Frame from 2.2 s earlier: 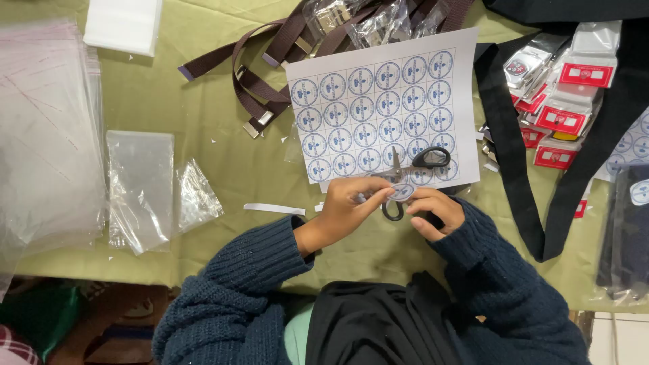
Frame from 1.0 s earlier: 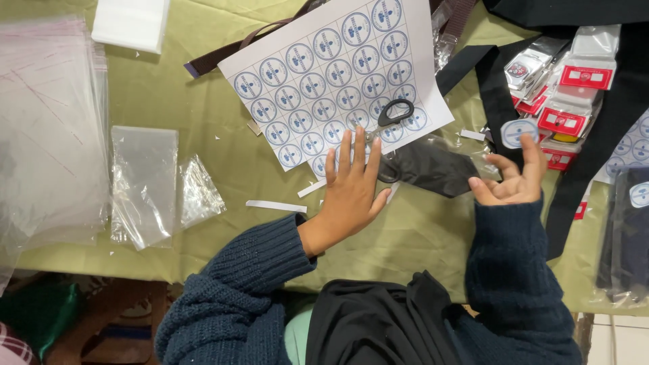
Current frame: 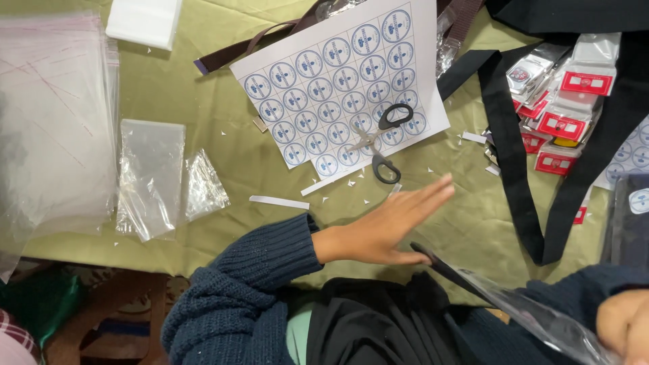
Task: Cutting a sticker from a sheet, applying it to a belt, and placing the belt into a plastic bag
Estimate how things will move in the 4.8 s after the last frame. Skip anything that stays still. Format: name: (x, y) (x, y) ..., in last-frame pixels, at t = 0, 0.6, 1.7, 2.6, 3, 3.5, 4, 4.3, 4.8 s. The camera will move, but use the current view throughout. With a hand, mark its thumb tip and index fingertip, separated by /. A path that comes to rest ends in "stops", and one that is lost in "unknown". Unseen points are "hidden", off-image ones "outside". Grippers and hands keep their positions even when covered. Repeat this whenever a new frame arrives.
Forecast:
cut-out blue and white logo sticker: hidden (432, 163) (425, 157) (422, 165) (420, 178) (430, 195) (424, 177) (431, 167) (433, 172)
black tie in clear plastic bag: (512, 306) (335, 114) (307, 126) (314, 132) (326, 140) (353, 158) (352, 155) (352, 148) (353, 146)
left hand: (428, 264)/(452, 196) (376, 162)/(372, 148) (380, 162)/(374, 160) (385, 173)/(378, 172) (392, 189)/(378, 177) (400, 194)/(392, 167) (380, 169)/(374, 170) (383, 173)/(377, 174) (377, 168)/(383, 177)
right hand: outside/(628, 348) (449, 181)/(446, 162) (432, 188)/(433, 161) (431, 200)/(433, 167) (428, 205)/(428, 183) (436, 203)/(435, 194) (447, 198)/(434, 180) (440, 200)/(444, 165) (435, 207)/(434, 167)

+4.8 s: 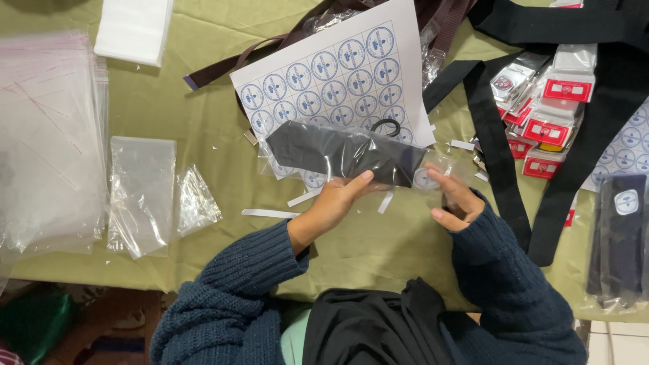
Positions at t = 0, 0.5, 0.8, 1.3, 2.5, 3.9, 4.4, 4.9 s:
cut-out blue and white logo sticker: (427, 177) (424, 177) (412, 177) (411, 182) (415, 175) (424, 180) (416, 177) (391, 178)
black tie in clear plastic bag: (348, 154) (346, 154) (345, 152) (346, 155) (340, 148) (341, 154) (347, 161) (340, 172)
left hand: (372, 175)/(378, 183) (371, 176)/(380, 167) (374, 171)/(381, 169) (370, 181)/(377, 175) (365, 174)/(367, 158) (356, 172)/(390, 182) (388, 189)/(388, 184) (382, 182)/(371, 183)
right hand: (430, 212)/(428, 173) (429, 216)/(447, 178) (423, 218)/(429, 174) (420, 220)/(416, 178) (438, 210)/(425, 188) (438, 208)/(433, 180) (435, 224)/(427, 176) (414, 222)/(410, 185)

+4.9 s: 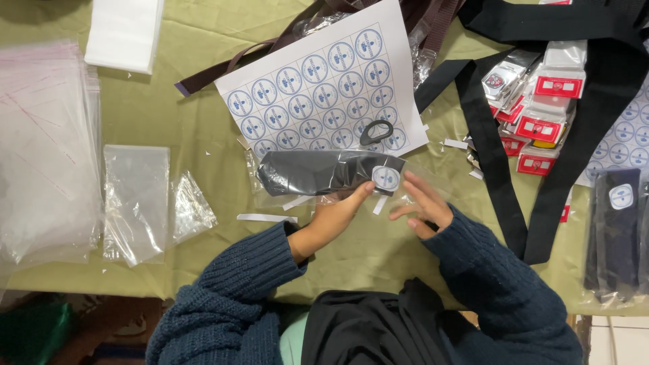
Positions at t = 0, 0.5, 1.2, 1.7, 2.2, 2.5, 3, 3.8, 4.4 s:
cut-out blue and white logo sticker: (385, 178) (382, 185) (366, 165) (472, 166) (437, 187) (389, 207) (390, 211) (400, 207) (450, 161)
black tie in clear plastic bag: (335, 173) (341, 178) (340, 172) (429, 189) (417, 221) (384, 236) (384, 236) (388, 234) (419, 180)
left hand: (376, 183)/(366, 184) (387, 196)/(372, 206) (378, 183)/(382, 189) (375, 193)/(396, 175) (388, 237)/(403, 217) (356, 189)/(374, 146) (369, 179)/(382, 166) (389, 205)/(383, 191) (398, 247)/(420, 216)
right hand: (410, 222)/(405, 185) (407, 229)/(400, 191) (429, 218)/(426, 204) (489, 183)/(508, 149) (459, 181)/(464, 151) (428, 196)/(424, 167) (416, 186)/(420, 168) (431, 187)/(426, 166) (476, 155)/(475, 147)

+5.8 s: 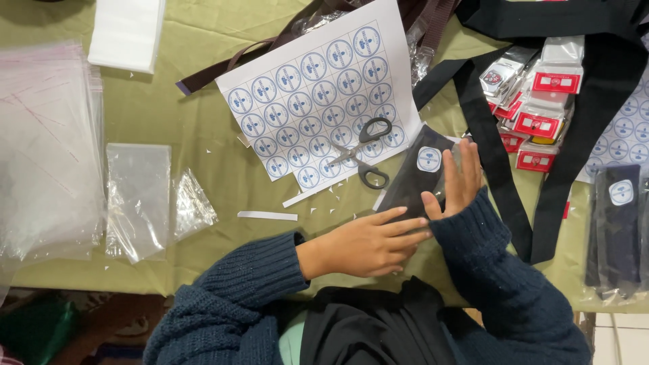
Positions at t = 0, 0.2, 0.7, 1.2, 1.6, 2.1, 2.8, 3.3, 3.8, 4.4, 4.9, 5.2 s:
cut-out blue and white logo sticker: (429, 159) (430, 157) (438, 166) (435, 168) (433, 161) (433, 161) (427, 161) hidden hidden (435, 156) (440, 157) (442, 161)
black tie in clear plastic bag: (413, 191) (411, 188) (418, 189) (416, 189) (415, 189) (415, 188) (412, 190) (410, 190) (406, 194) (423, 190) (432, 193) (433, 195)
left hand: (405, 268)/(412, 247) (400, 269)/(399, 259) (393, 274)/(398, 259) (395, 272)/(401, 260) (392, 267)/(423, 264) (393, 268)/(423, 271) (392, 271)/(424, 271) (425, 208)/(457, 173) (447, 175)/(456, 168) (423, 151)/(438, 123) (424, 155)/(430, 97) (432, 160)/(435, 124)
right hand: (426, 188)/(442, 153) (410, 211)/(399, 186) (388, 241)/(365, 214) (389, 237)/(363, 209) (397, 214)/(379, 197) (401, 216)/(375, 204) (400, 215)/(375, 203) (401, 209)/(382, 200) (400, 215)/(390, 198) (457, 142)/(475, 124) (468, 142)/(488, 124) (453, 152)/(485, 121)

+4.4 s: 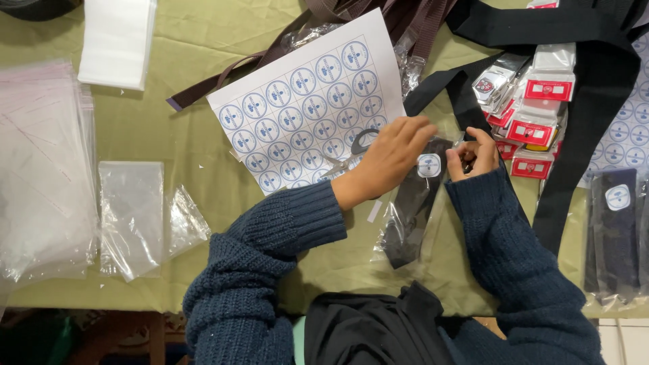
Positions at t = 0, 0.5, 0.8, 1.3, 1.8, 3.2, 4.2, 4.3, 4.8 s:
cut-out blue and white logo sticker: (429, 165) (434, 166) (436, 170) (436, 171) (437, 174) (437, 177) hidden hidden hidden
black tie in clear plastic bag: (418, 200) (427, 202) (429, 205) (431, 205) (434, 207) stops
left hand: (417, 161)/(431, 134) (419, 164)/(422, 108) (426, 170)/(427, 134) (433, 158)/(435, 131) (434, 157)/(424, 153) (424, 177)/(463, 172) (445, 204)/(463, 168) stops
right hand: (451, 151)/(469, 132) (462, 150)/(482, 131) (448, 160)/(479, 129) (458, 159)/(482, 130) (461, 151)/(476, 129) (406, 231)/(413, 198) (410, 231)/(415, 201) (410, 231)/(417, 202) (410, 242)/(433, 208)

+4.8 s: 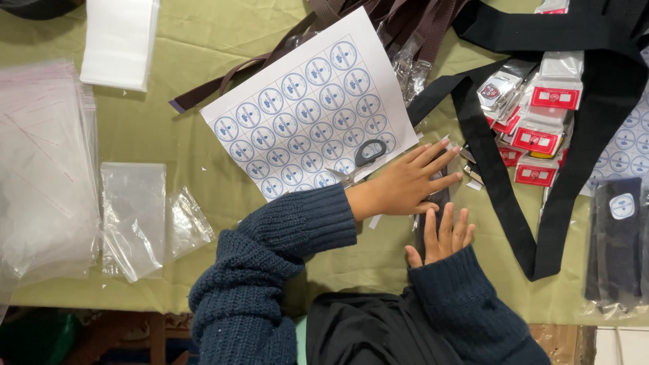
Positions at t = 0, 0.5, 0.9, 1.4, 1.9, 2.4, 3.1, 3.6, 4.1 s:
cut-out blue and white logo sticker: hidden hidden hidden hidden hidden hidden hidden (425, 187) (446, 194)
black tie in clear plastic bag: (434, 207) (431, 207) (430, 208) (431, 207) (429, 206) (430, 206) (429, 207) (427, 208) (447, 210)
left hand: (442, 208)/(461, 173) (460, 204)/(465, 154) (458, 201)/(464, 154) (456, 201)/(463, 153) (456, 201)/(459, 153) (455, 201)/(458, 152) (454, 197)/(460, 152) (429, 171)/(434, 154) (451, 162)/(455, 167)
right hand: (408, 246)/(431, 212) (411, 242)/(426, 209) (410, 241)/(425, 208) (413, 242)/(426, 208) (413, 243)/(426, 209) (412, 243)/(425, 209) (410, 242)/(426, 209) (416, 260)/(418, 215) (466, 242)/(478, 212)

